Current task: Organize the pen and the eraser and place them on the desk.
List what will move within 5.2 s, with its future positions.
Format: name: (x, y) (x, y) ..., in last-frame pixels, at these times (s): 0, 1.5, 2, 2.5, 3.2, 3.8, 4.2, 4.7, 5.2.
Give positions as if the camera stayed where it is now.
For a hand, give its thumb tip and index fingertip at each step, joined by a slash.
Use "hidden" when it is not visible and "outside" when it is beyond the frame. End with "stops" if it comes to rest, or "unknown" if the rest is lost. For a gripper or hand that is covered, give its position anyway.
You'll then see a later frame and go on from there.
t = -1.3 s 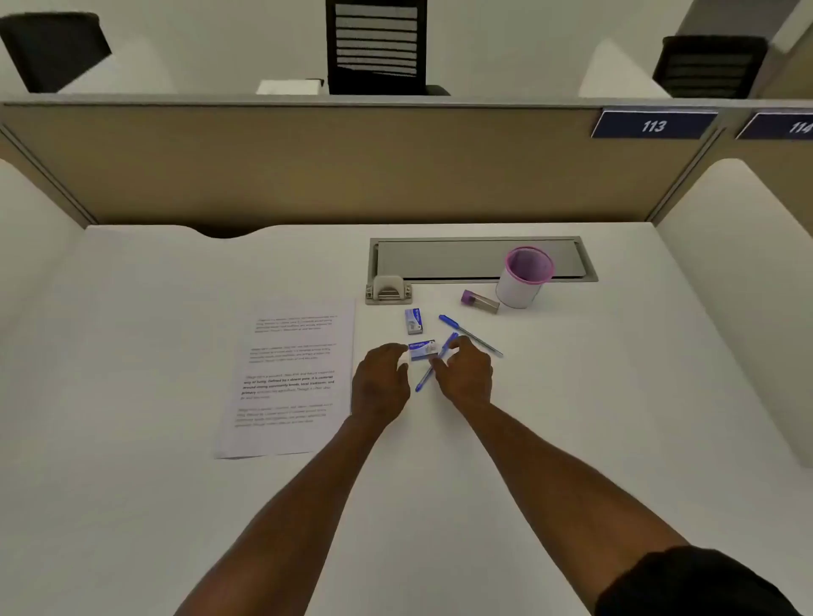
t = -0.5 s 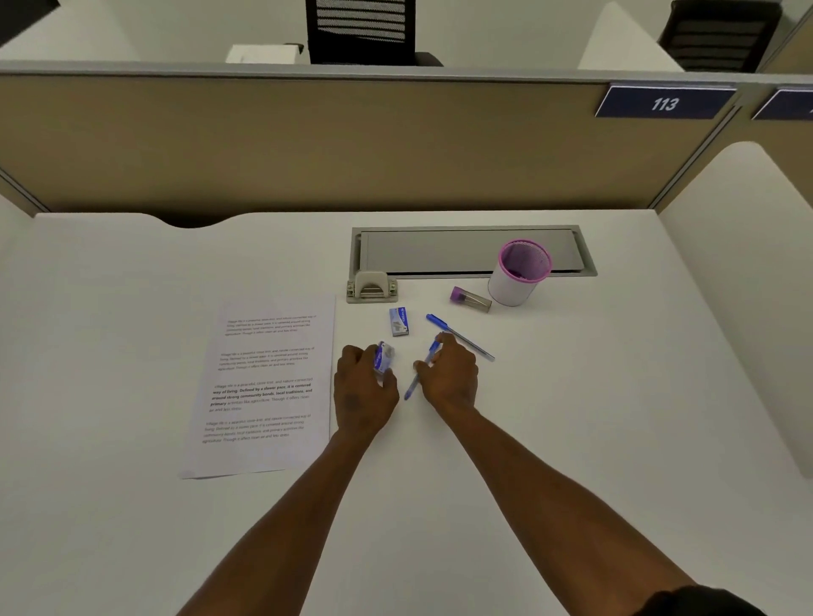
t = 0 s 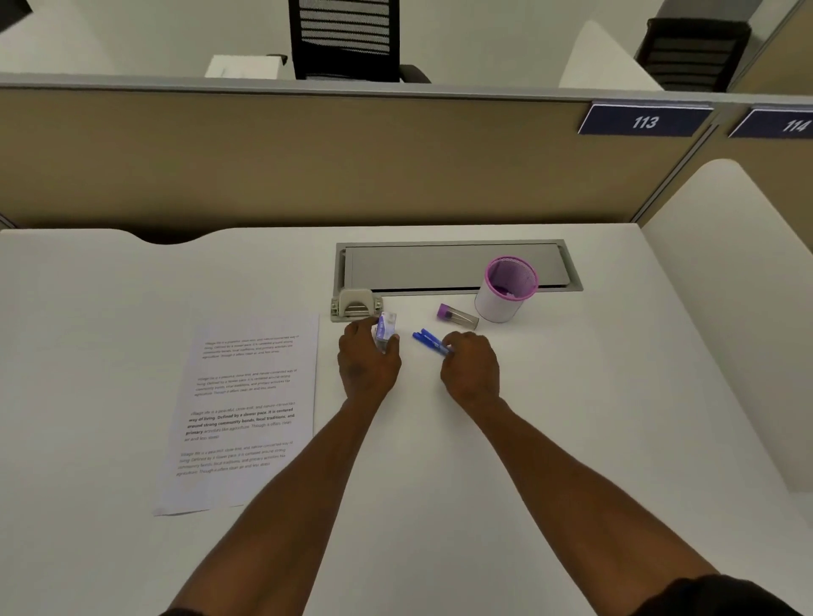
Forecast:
white and blue eraser: (386, 326) (545, 303) stops
white and blue eraser: (380, 334) (545, 309) (557, 304) stops
blue ballpoint pen: (443, 351) (563, 296) (577, 293) (581, 307) (574, 309) (574, 321) (570, 320) (573, 321) (578, 322)
blue ballpoint pen: (448, 348) (565, 295) (579, 293) (583, 306) (579, 309) (579, 321) (575, 319) (576, 320) (583, 323)
left hand: (397, 334)/(371, 322) (566, 340)/(535, 313) (577, 339)/(542, 300) (575, 339)/(539, 300) (572, 340)/(538, 302) (575, 345)/(553, 311) (570, 348)/(552, 312) (573, 345)/(549, 307) (567, 351)/(547, 319)
right hand: (449, 353)/(445, 345) (553, 296)/(553, 297) (566, 297)/(572, 293) (588, 308)/(587, 305) (582, 308)/(589, 304) (576, 325)/(583, 309) (567, 316)/(570, 308) (574, 320)/(579, 307) (581, 314)/(588, 305)

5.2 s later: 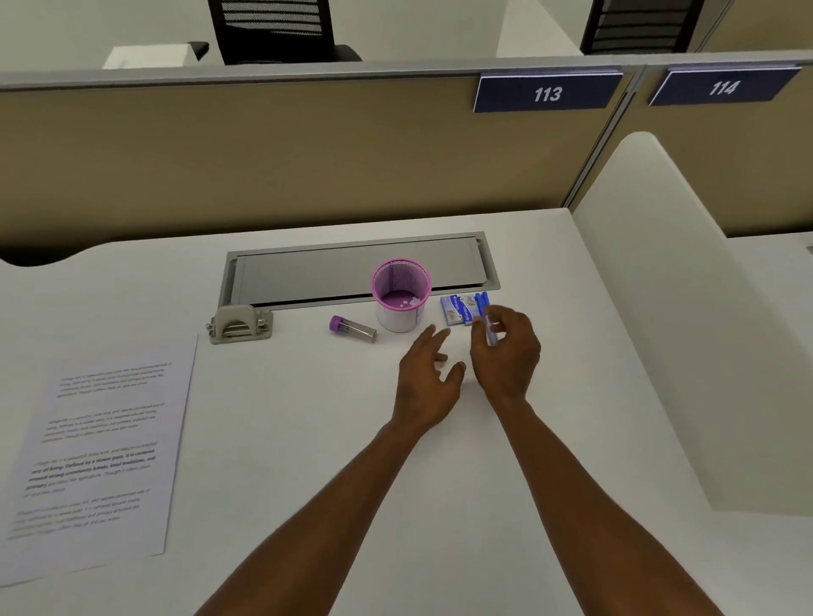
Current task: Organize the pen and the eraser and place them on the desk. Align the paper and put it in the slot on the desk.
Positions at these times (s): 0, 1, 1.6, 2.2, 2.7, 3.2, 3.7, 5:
small clear tube with purple cap: (353, 329) (434, 328) (499, 305) stops
left hand: (464, 364)/(446, 327) (344, 438)/(310, 397) (344, 437)/(309, 397) (343, 437)/(308, 397) (304, 446)/(266, 404) (53, 531)/outside (23, 521)/outside outside
right hand: (479, 319)/(488, 310) (442, 348)/(445, 333) (501, 314)/(508, 313) (507, 310)/(518, 313) (333, 388)/(343, 362) (128, 510)/(139, 450) (112, 531)/(127, 471) (75, 459)/(104, 420)

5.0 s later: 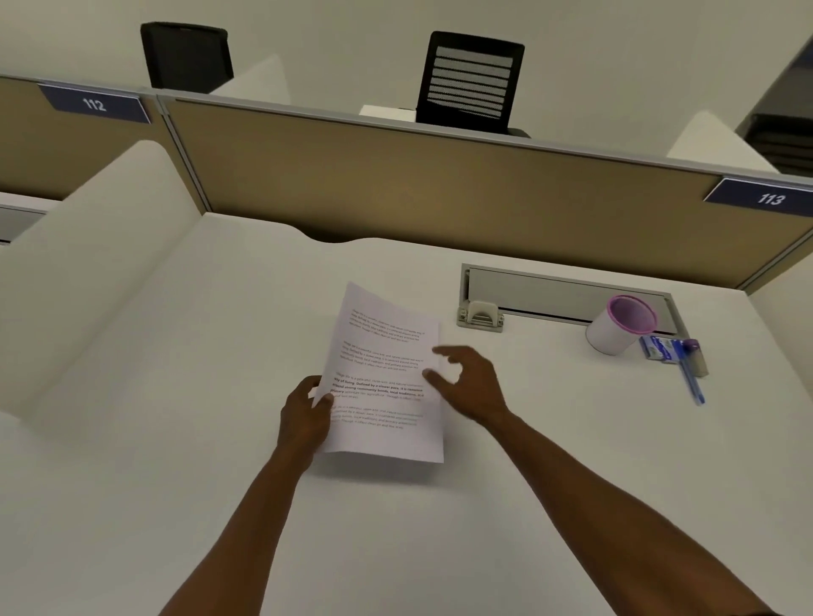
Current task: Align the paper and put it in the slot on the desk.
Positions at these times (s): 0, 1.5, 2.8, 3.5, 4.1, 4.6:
stack of printed paper sheets: (385, 378) (478, 393) (486, 378) (484, 371) (484, 365) (483, 363)
left hand: (327, 395)/(328, 381) (418, 372)/(402, 361) (408, 351)/(403, 333) (408, 344)/(404, 326) (408, 338)/(407, 319) (428, 333)/(405, 312)
right hand: (426, 372)/(436, 352) (539, 374)/(533, 374) (556, 362)/(549, 364) (556, 359)/(548, 355) (560, 354)/(556, 345) (546, 348)/(557, 340)

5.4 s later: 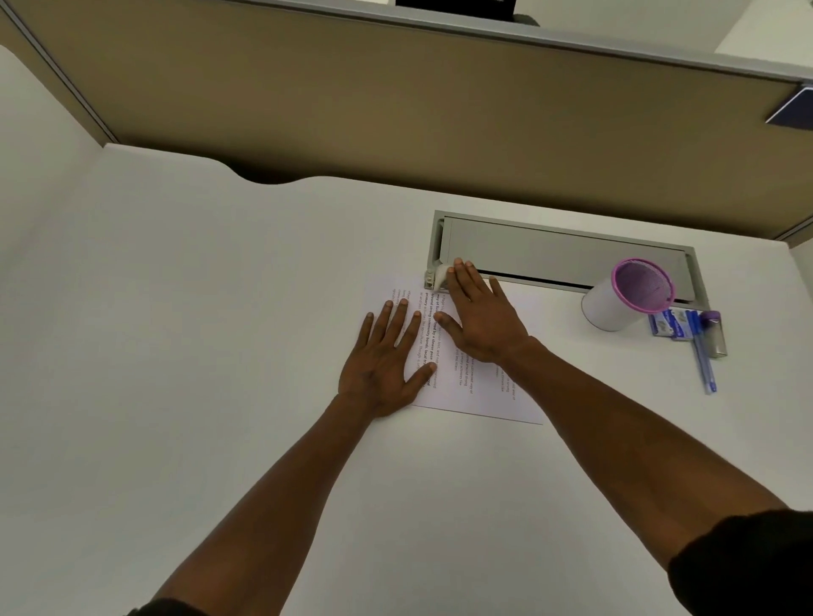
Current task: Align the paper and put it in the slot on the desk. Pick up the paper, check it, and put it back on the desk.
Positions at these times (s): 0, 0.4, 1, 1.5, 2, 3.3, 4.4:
stack of printed paper sheets: (451, 348) (451, 348) (451, 348) (451, 348) (453, 350) (446, 378) (350, 382)
left hand: (431, 362)/(414, 311) (431, 362)/(415, 310) (431, 362)/(414, 310) (432, 361)/(413, 308) (422, 321)/(406, 286) (411, 317)/(406, 305) (263, 392)/(270, 392)
right hand: (438, 314)/(453, 269) (434, 315)/(449, 270) (437, 326)/(452, 269) (475, 304)/(507, 270) (477, 331)/(506, 295) (467, 359)/(495, 314) (398, 379)/(435, 363)

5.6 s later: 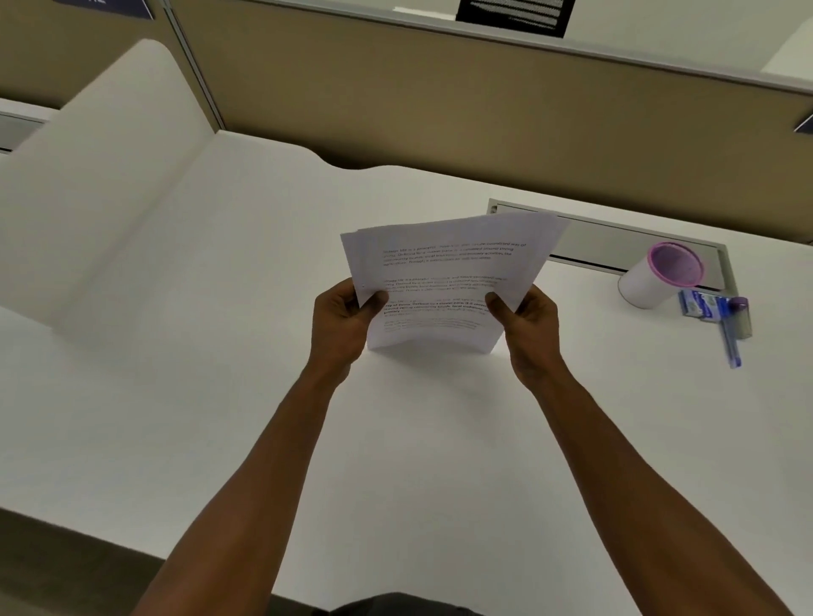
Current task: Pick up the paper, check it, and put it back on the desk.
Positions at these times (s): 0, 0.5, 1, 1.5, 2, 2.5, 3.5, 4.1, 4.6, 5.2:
stack of printed paper sheets: (441, 287) (444, 288) (447, 286) (448, 261) (422, 232) (385, 245) (367, 276) (370, 291) (376, 246) (381, 201)
left hand: (384, 292)/(386, 276) (393, 295)/(386, 275) (386, 298)/(391, 285) (387, 280)/(387, 266) (351, 255)/(357, 248) (315, 262)/(333, 250) (312, 292)/(322, 274) (313, 305)/(328, 288) (308, 265)/(328, 254) (318, 190)/(322, 175)
right hand: (487, 297)/(490, 278) (496, 295)/(492, 282) (499, 299)/(494, 286) (505, 281)/(500, 268) (483, 258)/(477, 245) (441, 272)/(436, 254) (423, 311)/(419, 291) (419, 321)/(419, 301) (429, 275)/(424, 262) (411, 217)/(417, 204)

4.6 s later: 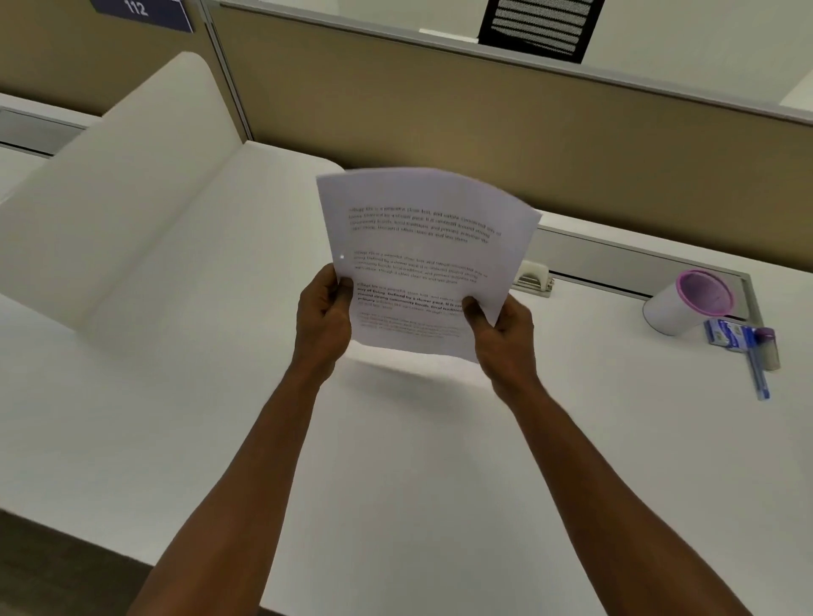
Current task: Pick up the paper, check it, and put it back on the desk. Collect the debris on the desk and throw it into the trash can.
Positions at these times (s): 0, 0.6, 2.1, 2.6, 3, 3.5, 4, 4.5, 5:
stack of printed paper sheets: (418, 265) (417, 220) (414, 244) stops
left hand: (346, 282)/(367, 271) (354, 206)/(357, 191) (374, 229)/(367, 213) (381, 240)/(371, 228) (381, 239)/(369, 223) (388, 243)/(375, 223) (413, 351)/(386, 322) (442, 378)/(423, 343) (454, 395)/(440, 357)
right hand: (468, 297)/(464, 283) (445, 237)/(452, 224) (469, 252)/(464, 241) (471, 256)/(469, 249) (471, 263)/(469, 260) (484, 262)/(479, 254) (473, 347)/(481, 322) (461, 349)/(462, 322) (501, 387)/(515, 357)

